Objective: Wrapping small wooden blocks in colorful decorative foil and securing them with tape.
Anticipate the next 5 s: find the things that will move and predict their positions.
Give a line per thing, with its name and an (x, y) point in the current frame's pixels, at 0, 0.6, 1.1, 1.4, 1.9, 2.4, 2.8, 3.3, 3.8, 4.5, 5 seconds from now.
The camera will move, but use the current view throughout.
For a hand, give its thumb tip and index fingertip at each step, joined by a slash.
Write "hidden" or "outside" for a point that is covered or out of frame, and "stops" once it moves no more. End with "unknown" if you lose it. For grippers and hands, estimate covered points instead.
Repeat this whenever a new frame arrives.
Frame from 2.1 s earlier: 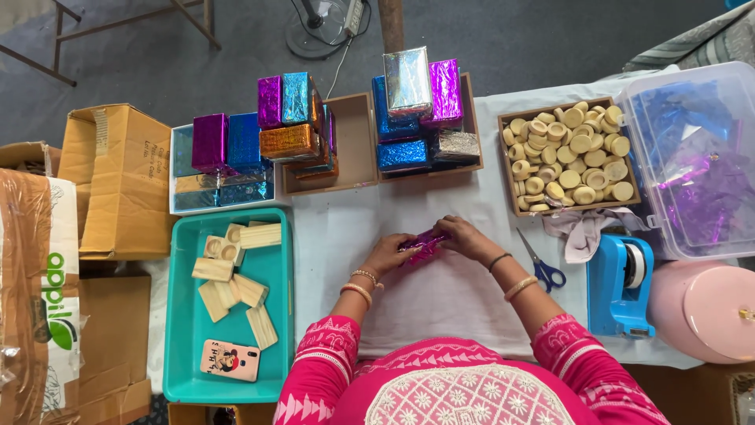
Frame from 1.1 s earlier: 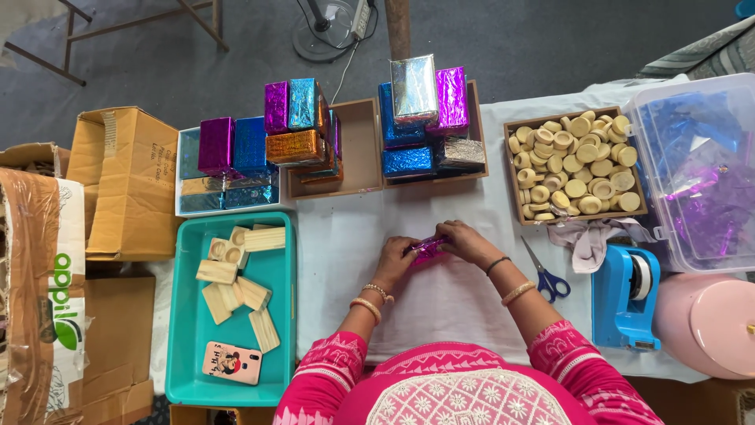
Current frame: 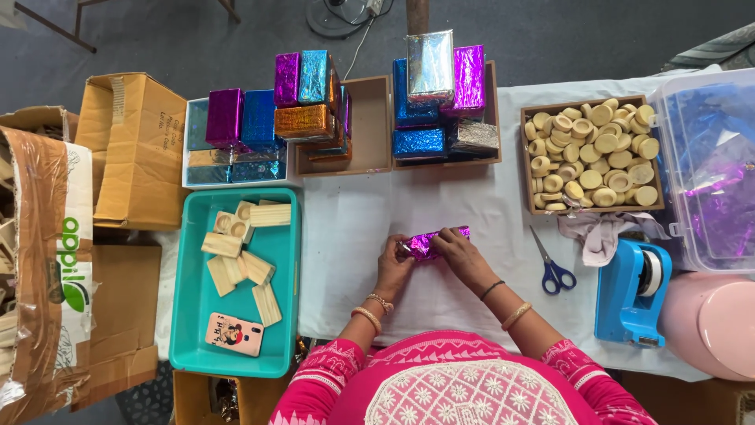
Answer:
left hand: (415, 257)/(407, 237) (417, 257)/(417, 253) (418, 248)/(413, 244) (418, 243)/(417, 238) (419, 238)/(417, 236) (422, 273)/(408, 252) (412, 253)/(412, 242) (414, 243)/(413, 229) (412, 249)/(416, 246) (410, 257)/(415, 254) (419, 252)/(415, 256)
right hand: (441, 251)/(438, 243) (433, 257)/(433, 247) (430, 256)/(432, 246) (432, 256)/(432, 243) (435, 256)/(432, 242) (432, 249)/(432, 242) (432, 249)/(432, 243) (430, 258)/(426, 250) (432, 262)/(426, 247) (425, 255)/(426, 246) (425, 254)/(427, 248)

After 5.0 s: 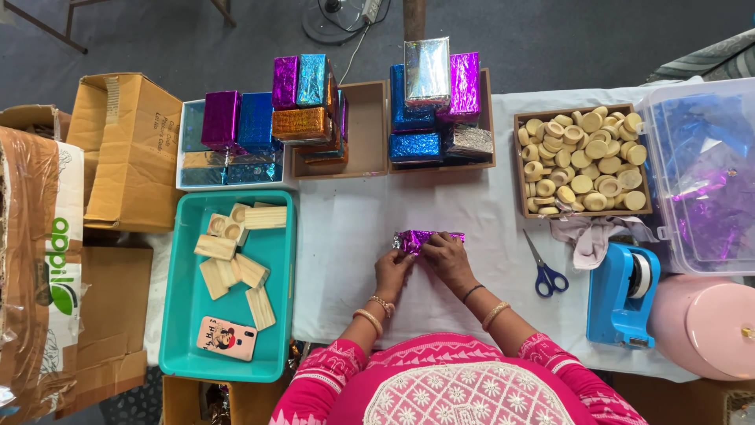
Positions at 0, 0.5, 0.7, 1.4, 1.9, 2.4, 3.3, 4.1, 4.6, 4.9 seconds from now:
left hand: (414, 255)/(410, 259) (414, 255)/(405, 253) (414, 256)/(405, 255) (401, 256)/(395, 251) (419, 266)/(425, 255) (421, 260)/(424, 251) (421, 267)/(424, 256) (434, 251)/(421, 232) (434, 250)/(430, 230) (439, 250)/(435, 233)
right hand: (421, 256)/(423, 250) (419, 257)/(425, 249) (419, 256)/(425, 246) (423, 257)/(425, 247) (441, 244)/(442, 237) (441, 245)/(441, 236) (454, 246)/(457, 231) (444, 244)/(450, 220) (446, 250)/(450, 227) (448, 239)/(450, 233)

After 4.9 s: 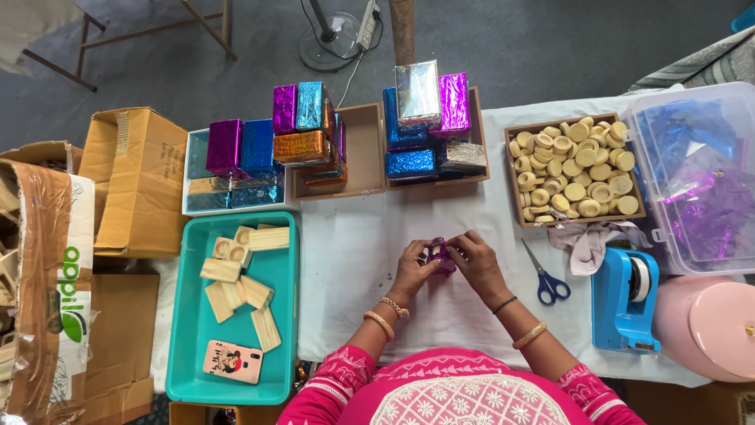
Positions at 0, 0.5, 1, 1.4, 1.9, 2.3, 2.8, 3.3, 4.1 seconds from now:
left hand: (439, 262)/(435, 245) (436, 258)/(438, 250) (447, 270)/(440, 250) (445, 266)/(440, 251) (438, 264)/(438, 248) (434, 263)/(432, 256) (434, 262)/(434, 244) (436, 268)/(442, 260) (435, 273)/(445, 256)
right hand: (448, 250)/(449, 244) (452, 263)/(447, 240) (451, 252)/(448, 245) (451, 262)/(448, 248) (446, 262)/(443, 255) (443, 260)/(435, 244) (443, 260)/(445, 253) (457, 278)/(445, 265) (479, 283)/(473, 277)

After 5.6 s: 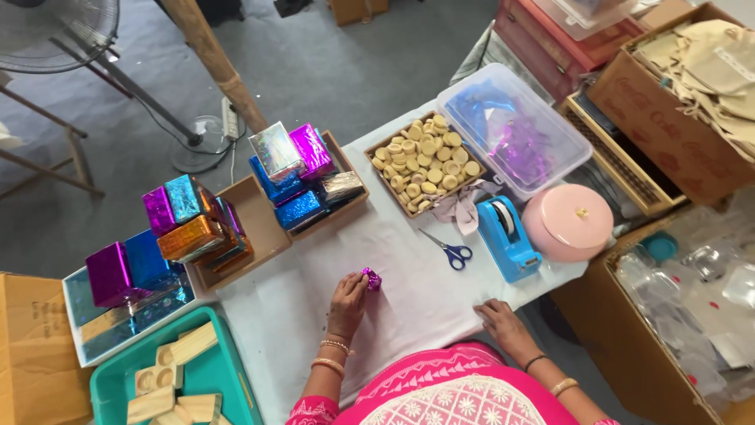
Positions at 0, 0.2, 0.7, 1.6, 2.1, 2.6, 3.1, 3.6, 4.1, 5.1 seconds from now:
wooden block wrapped in magenta foil: (372, 279) (370, 278) (366, 261) (358, 246) stops
left hand: (365, 290)/(367, 276) (364, 289)/(366, 274) (360, 272)/(362, 257) (351, 257)/(353, 240) (348, 258)/(350, 242) (353, 260)/(352, 252) (354, 260)/(353, 250) (357, 260)/(355, 251) (359, 258)/(354, 251) (348, 268)/(336, 256)
right hand: (484, 324)/(477, 307) (484, 319)/(479, 305) (529, 243)/(531, 240) (535, 255)/(543, 250) (532, 272)/(534, 273) (432, 266)/(435, 266) (354, 245)/(361, 242) (357, 247)/(360, 238) (356, 250)/(349, 236) (373, 254)/(372, 243)

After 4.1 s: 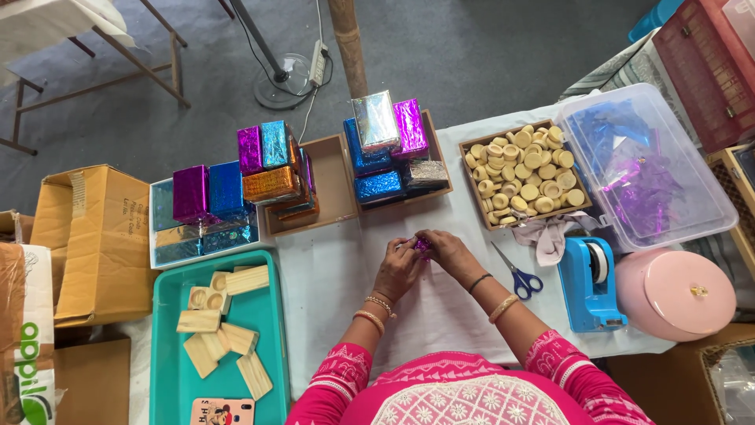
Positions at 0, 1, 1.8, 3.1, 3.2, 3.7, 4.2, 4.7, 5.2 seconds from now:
left hand: (421, 260)/(419, 252) (404, 263)/(395, 246) (418, 257)/(417, 235) (419, 256)/(417, 240) (418, 256)/(417, 240) (421, 256)/(417, 240) (423, 251)/(419, 245) (424, 249)/(416, 246) (420, 260)/(410, 247)
right hand: (421, 251)/(418, 234) (435, 258)/(435, 245) (424, 245)/(425, 231) (438, 240)/(440, 229) (443, 234)/(443, 225) (430, 251)/(430, 235) (428, 259)/(426, 236) (426, 252)/(429, 238) (426, 250)/(431, 236)

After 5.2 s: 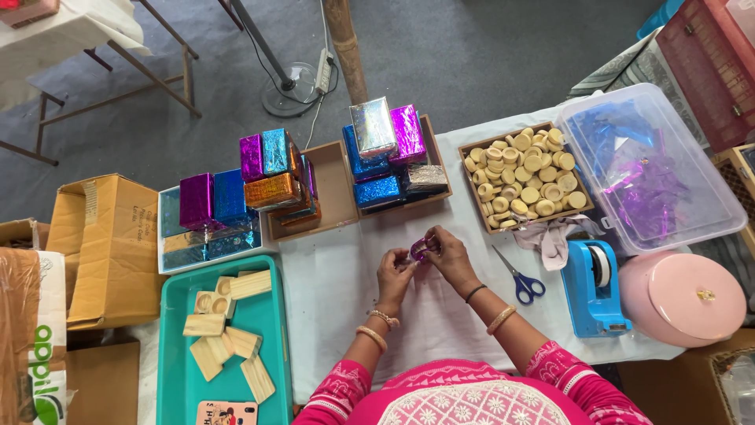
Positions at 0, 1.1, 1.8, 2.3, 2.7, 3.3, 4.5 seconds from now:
left hand: (418, 262)/(409, 250) (419, 263)/(421, 252) (417, 265)/(423, 252) (416, 270)/(423, 255) (413, 268)/(424, 246) stops
right hand: (424, 252)/(429, 238) (427, 247)/(425, 235) (426, 252)/(427, 247) (436, 265)/(423, 254) (432, 258)/(429, 247) (539, 289)/(543, 277) (617, 312)/(621, 309)

